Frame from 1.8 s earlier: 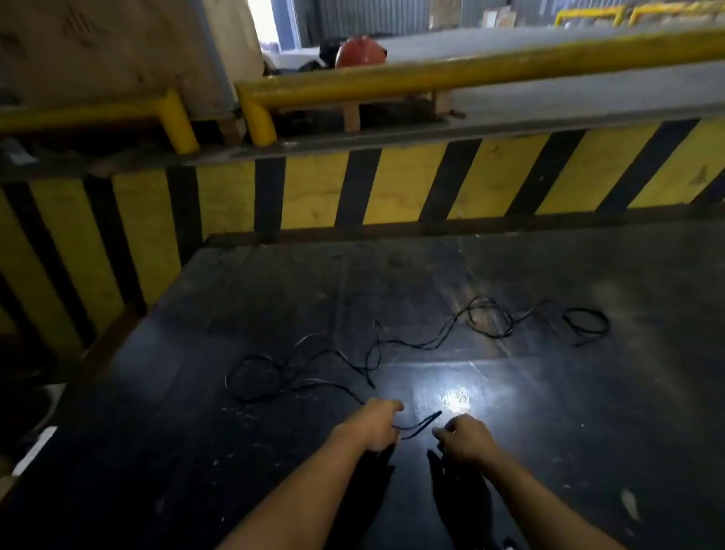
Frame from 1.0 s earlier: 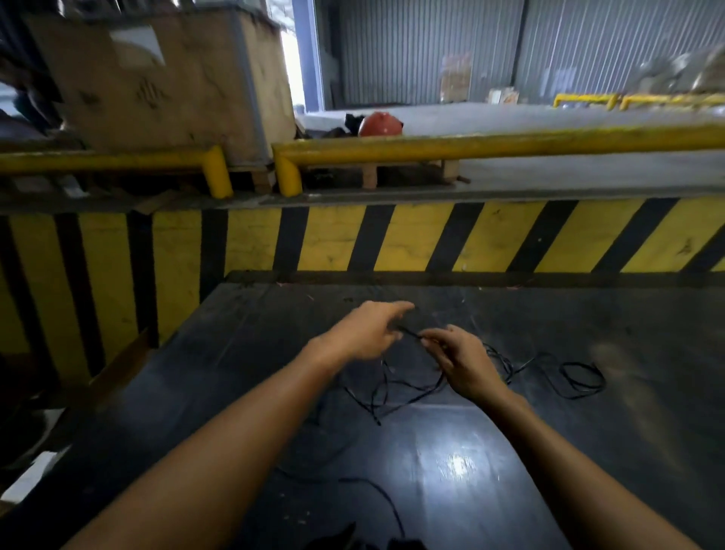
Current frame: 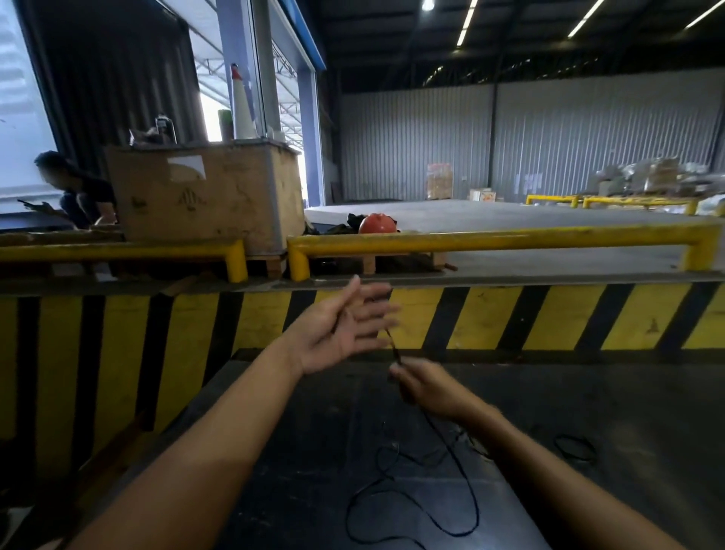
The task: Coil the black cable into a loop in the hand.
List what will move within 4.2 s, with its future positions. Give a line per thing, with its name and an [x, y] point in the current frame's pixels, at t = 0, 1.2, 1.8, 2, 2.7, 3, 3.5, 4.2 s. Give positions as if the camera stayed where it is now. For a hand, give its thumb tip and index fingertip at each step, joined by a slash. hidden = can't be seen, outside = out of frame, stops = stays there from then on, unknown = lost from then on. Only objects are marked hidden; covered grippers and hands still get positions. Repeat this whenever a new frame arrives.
black cable: [436, 454] [397, 398] [469, 408] [409, 362] [424, 327] [383, 326] [421, 340] [393, 392]
left hand: [359, 281]/[392, 291] [377, 261]/[389, 249] [415, 291]/[454, 294] [411, 272]/[438, 263] [429, 269]/[464, 264] [397, 288]/[413, 276] [427, 289]/[464, 288] [417, 367]/[435, 380]
right hand: [390, 369]/[389, 387] [390, 413]/[399, 424] [436, 319]/[424, 325] [384, 397]/[385, 405] [430, 331]/[417, 333] [409, 400]/[412, 407] [436, 327]/[426, 337] [459, 304]/[459, 302]

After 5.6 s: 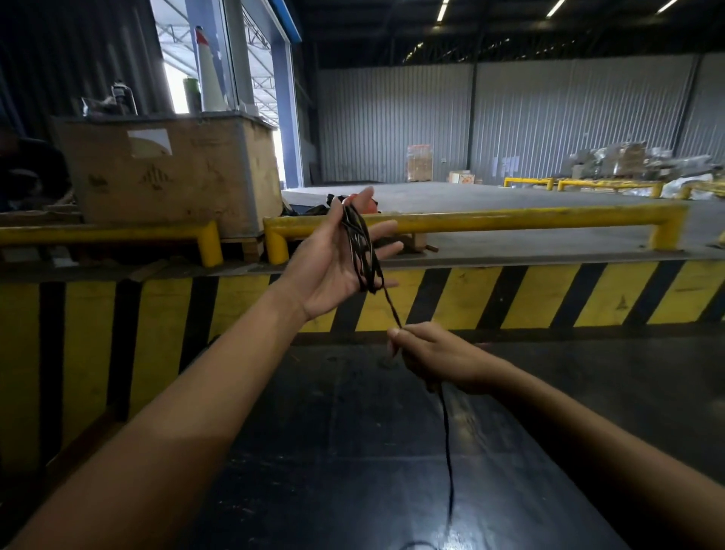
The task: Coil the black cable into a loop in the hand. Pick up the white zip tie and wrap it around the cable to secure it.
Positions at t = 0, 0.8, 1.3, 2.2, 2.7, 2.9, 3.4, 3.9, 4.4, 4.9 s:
black cable: [365, 259] [359, 312] [335, 307] [344, 305] [390, 305] [364, 322] [388, 541] outside outside outside
left hand: [341, 204]/[377, 192] [359, 255]/[403, 260] [355, 284]/[370, 285] [360, 262]/[381, 260] [371, 245]/[425, 239] [363, 272]/[394, 265] [422, 483]/[424, 521] outside outside [462, 545]/outside
right hand: [388, 327]/[387, 355] [403, 281]/[393, 302] [374, 316]/[373, 326] [373, 404]/[383, 420] [410, 322]/[394, 332] [345, 425]/[357, 437] [404, 504]/[414, 507] outside outside outside

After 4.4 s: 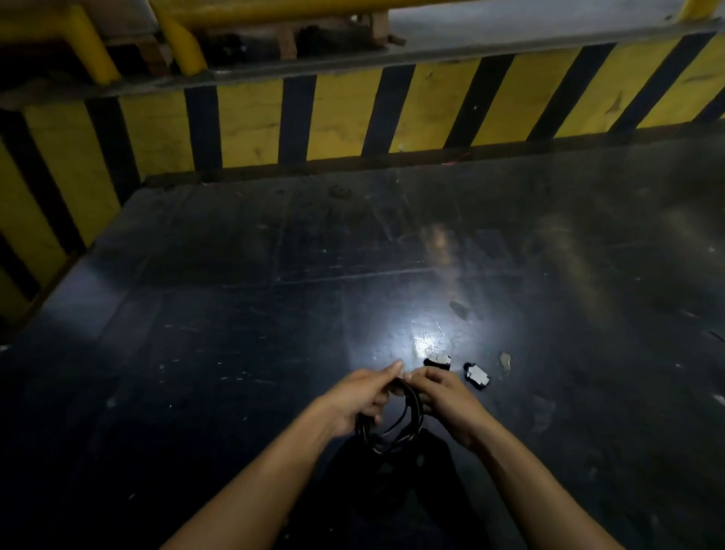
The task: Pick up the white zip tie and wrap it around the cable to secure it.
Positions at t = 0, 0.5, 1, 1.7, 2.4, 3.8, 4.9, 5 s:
black cable: [390, 417] [357, 389] [368, 340] [389, 309] [392, 280] [414, 282] [406, 312] [405, 318]
white tie clip with black strap: [437, 361] [435, 359] [411, 304] [436, 274] [435, 258] [437, 249] [424, 269] [423, 271]
left hand: [404, 363]/[403, 391] [377, 340]/[369, 356] [395, 294]/[389, 320] [420, 253]/[410, 288] [382, 224]/[381, 241] [428, 226]/[416, 235] [410, 256]/[419, 223] [407, 260]/[415, 238]
right hand: [401, 378]/[403, 385] [429, 359]/[441, 355] [409, 301]/[413, 302] [434, 271]/[432, 275] [436, 256]/[436, 261] [428, 253]/[435, 254] [420, 263]/[427, 263] [418, 262]/[431, 245]

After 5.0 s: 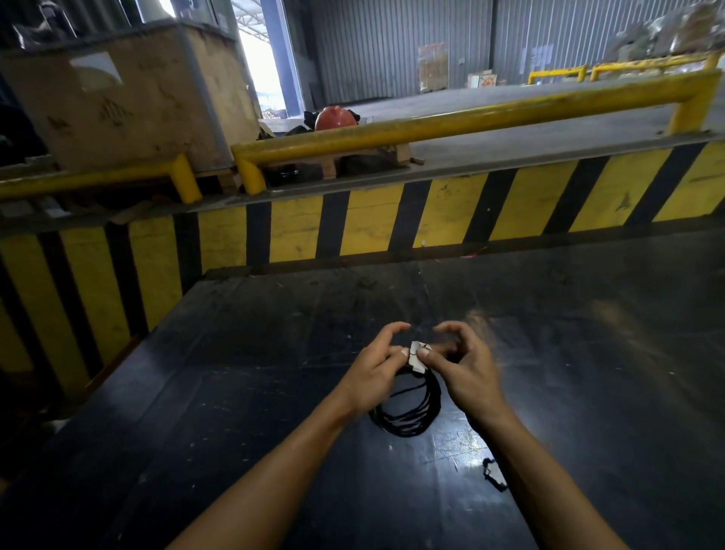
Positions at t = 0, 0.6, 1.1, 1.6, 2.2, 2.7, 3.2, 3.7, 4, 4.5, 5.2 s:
black cable: [406, 401] [429, 433] [409, 465] [395, 465] [403, 421] [370, 386] [342, 383] [379, 370] [412, 351] [400, 326] [426, 327]
white tie clip with black strap: [418, 357] [460, 403] [430, 449] [417, 452] hidden hidden [382, 387] [421, 390] [444, 392] [417, 366] [444, 368]
white tie clip with black strap: [495, 474] [495, 474] [496, 474] [476, 460] [422, 392] [374, 353] [337, 342] [394, 342] [434, 334] [414, 309] [404, 301]
left hand: [407, 347]/[414, 327] [419, 420]/[412, 405] [411, 445]/[399, 424] [401, 445]/[402, 427] [418, 377]/[422, 390] [385, 333]/[377, 351] [361, 318]/[376, 335] [382, 299]/[397, 318] [397, 330]/[405, 337] [375, 279]/[392, 300] [404, 279]/[430, 298]
right hand: [416, 349]/[426, 335] [455, 402]/[465, 397] [501, 469]/[514, 467] [473, 466]/[478, 468] [414, 390]/[415, 385] [384, 351]/[380, 352] [387, 336]/[381, 340] [390, 360]/[394, 342] [424, 345]/[429, 329] [438, 304]/[422, 312] [425, 316]/[421, 303]

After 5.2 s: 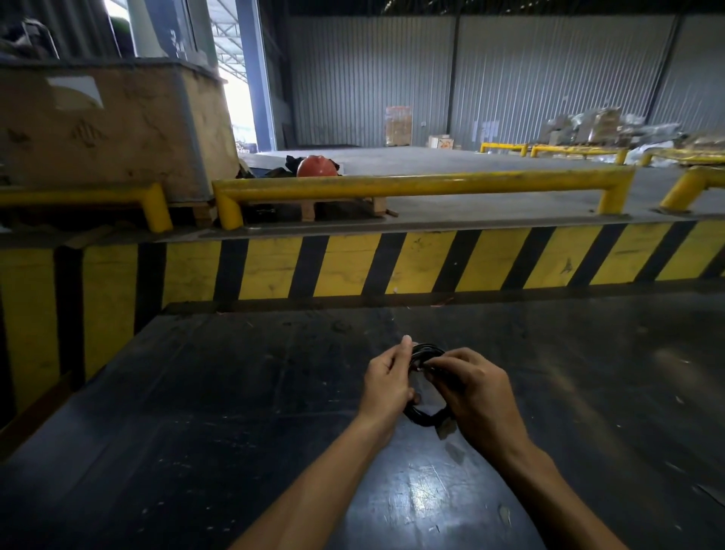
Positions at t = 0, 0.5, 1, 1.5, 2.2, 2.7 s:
black cable: [428, 386] [429, 407] [432, 451] [418, 434] [405, 493] [377, 479]
white tie clip with black strap: [446, 428] [430, 443] [433, 498] [401, 479] [376, 517] [352, 495]
white tie clip with black strap: [421, 365] [429, 370] [434, 403] [445, 403] [435, 473] [405, 472]
left hand: [409, 338]/[431, 357] [420, 359]/[428, 349] [422, 394]/[440, 412] [420, 461]/[414, 436] [389, 503]/[387, 493] [359, 490]/[358, 473]
right hand: [428, 375]/[424, 362] [436, 372]/[436, 372] [435, 393]/[437, 395] [445, 399]/[447, 389] [423, 476]/[434, 469] [399, 470]/[407, 464]

